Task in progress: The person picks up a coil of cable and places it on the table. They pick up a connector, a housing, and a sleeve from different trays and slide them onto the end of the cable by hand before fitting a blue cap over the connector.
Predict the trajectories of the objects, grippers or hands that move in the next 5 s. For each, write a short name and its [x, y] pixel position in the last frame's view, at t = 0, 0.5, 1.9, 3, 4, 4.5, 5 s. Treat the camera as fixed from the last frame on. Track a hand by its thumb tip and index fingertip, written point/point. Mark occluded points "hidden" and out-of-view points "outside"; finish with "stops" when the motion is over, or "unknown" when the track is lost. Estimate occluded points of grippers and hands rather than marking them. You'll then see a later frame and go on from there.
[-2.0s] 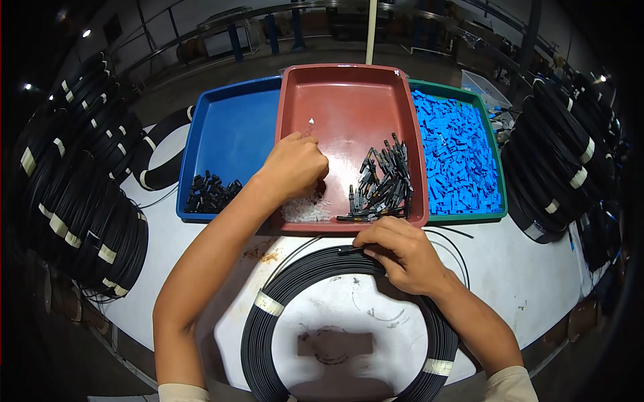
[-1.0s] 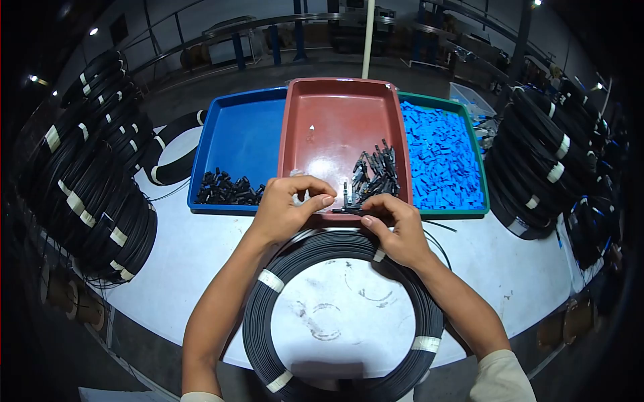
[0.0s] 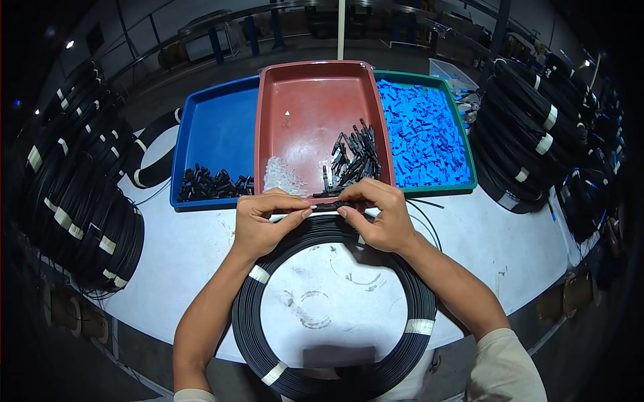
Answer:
black connector on cable end: [328, 206] [327, 208] [326, 237] [319, 224] hidden hidden hidden
small clear plastic sleeve: [313, 207] [310, 209] [314, 243] hidden hidden hidden hidden
left hand: [305, 213]/[307, 203] [305, 214]/[301, 202] [316, 246]/[319, 230] [307, 230]/[308, 205] [428, 155]/[433, 156] [411, 136]/[421, 127] [424, 133]/[428, 132]
right hand: [344, 211]/[344, 200] [345, 214]/[345, 204] [341, 230]/[342, 222] [333, 233]/[332, 224] [340, 235]/[333, 231] [333, 230]/[338, 226] [335, 231]/[338, 225]

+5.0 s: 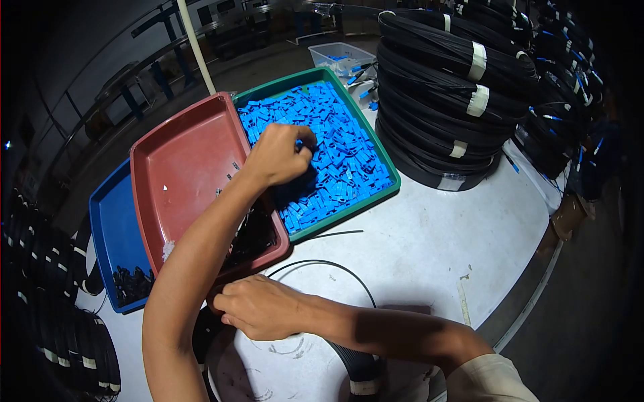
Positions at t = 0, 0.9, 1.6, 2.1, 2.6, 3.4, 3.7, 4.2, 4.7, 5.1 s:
blue connector cap: hidden hidden [210, 195] [167, 308] [183, 325] [194, 329] [191, 328] stops
left hand: [304, 153]/[312, 146] [331, 141]/[327, 129] [209, 209]/[204, 190] [176, 316]/[163, 303] [191, 333]/[180, 321] [197, 335]/[189, 326] [196, 335]/[187, 324] [197, 334]/[185, 322] stops
right hand: [227, 320]/[231, 311] [247, 322]/[232, 311] [227, 321]/[224, 310] [225, 320]/[217, 310] [221, 331]/[208, 324] [228, 341]/[209, 333] stops

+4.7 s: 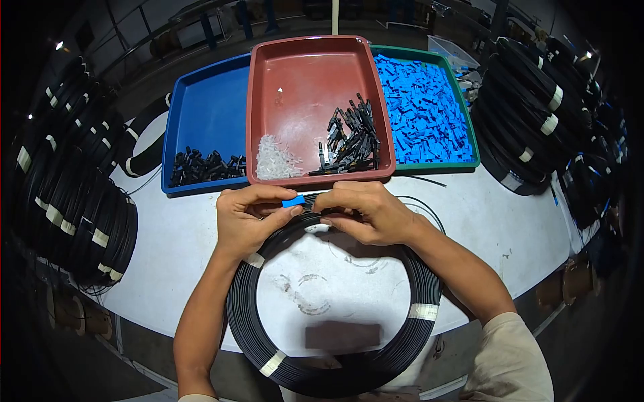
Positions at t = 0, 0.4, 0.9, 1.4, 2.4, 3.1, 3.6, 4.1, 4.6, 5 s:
black connector on cable end: [312, 204] [312, 204] [316, 198] [317, 195] [316, 201] [320, 198] [322, 213] [320, 210] [319, 205] [318, 204]
blue connector cap: [293, 201] [292, 201] [290, 194] [293, 197] [294, 205] [296, 204] [299, 220] [299, 216] [298, 211] [296, 209]
left hand: [295, 211]/[291, 194] [295, 211]/[290, 194] [293, 205]/[287, 188] [296, 207]/[291, 191] [301, 212]/[297, 196] [298, 212]/[295, 177] [306, 225]/[295, 178] [305, 222]/[292, 175] [304, 218]/[289, 179] [302, 216]/[287, 184]
right hand: [330, 225]/[316, 209] [330, 224]/[317, 208] [330, 210]/[325, 194] [333, 202]/[332, 188] [328, 206]/[334, 193] [334, 201]/[338, 193] [338, 213]/[343, 207] [333, 211]/[341, 206] [331, 208]/[342, 202] [332, 205]/[341, 199]

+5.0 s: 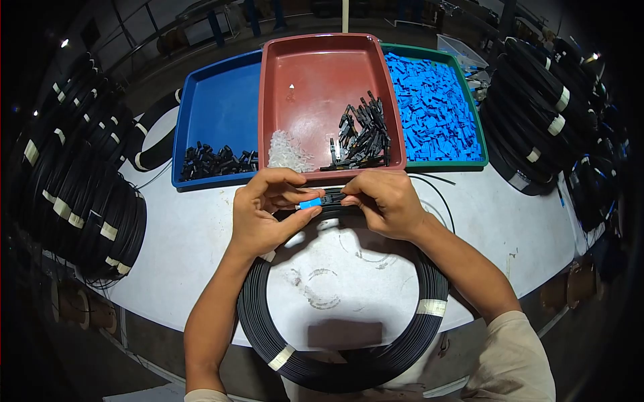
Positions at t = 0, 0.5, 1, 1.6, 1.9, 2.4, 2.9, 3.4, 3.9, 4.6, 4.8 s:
blue connector cap: [310, 203] [310, 205] [312, 210] [285, 188] [409, 126] hidden hidden hidden hidden hidden hidden
blue connector cap: hidden hidden hidden hidden hidden hidden hidden [350, 106] [289, 184] [299, 200] [301, 201]
left hand: [315, 210]/[302, 178] [312, 211]/[296, 187] [305, 206]/[287, 196] [296, 193]/[283, 178] [409, 134]/[410, 115] [423, 88]/[433, 85] [432, 94]/[435, 87] [357, 123]/[350, 99] [291, 193]/[289, 169] [290, 200]/[301, 193] [292, 201]/[301, 197]
right hand: [344, 200]/[354, 194] [347, 202]/[351, 196] [359, 198]/[357, 196] [358, 190]/[363, 184] [355, 196]/[366, 189] [361, 196]/[359, 190] [357, 193]/[363, 186] [355, 195]/[362, 188] [355, 197]/[350, 185] stops

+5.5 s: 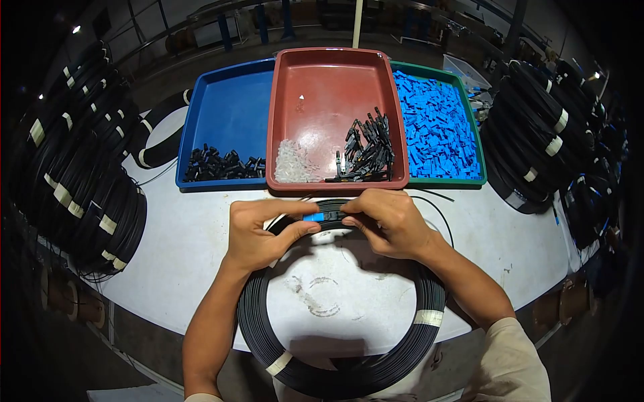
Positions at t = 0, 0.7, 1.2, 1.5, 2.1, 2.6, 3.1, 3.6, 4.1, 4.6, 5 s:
black connector on cable end: [334, 215] [334, 230] [333, 231] [334, 228] [337, 226] [337, 237] stops
blue connector cap: [314, 217] [316, 235] [315, 237] [315, 234] hidden hidden hidden hidden hidden hidden hidden
left hand: [315, 231]/[310, 200] [322, 241]/[321, 204] [319, 241]/[319, 206] [315, 239]/[316, 211] [323, 234]/[326, 222] [324, 245]/[326, 234] stops
right hand: [349, 222]/[350, 211] [346, 232]/[351, 226] [350, 232]/[351, 227] [349, 229]/[351, 223] [347, 232]/[348, 223] [352, 245]/[346, 229] [343, 246]/[343, 234] [345, 246]/[339, 227] [343, 241]/[343, 227] [341, 241]/[341, 227] [344, 242]/[345, 231]

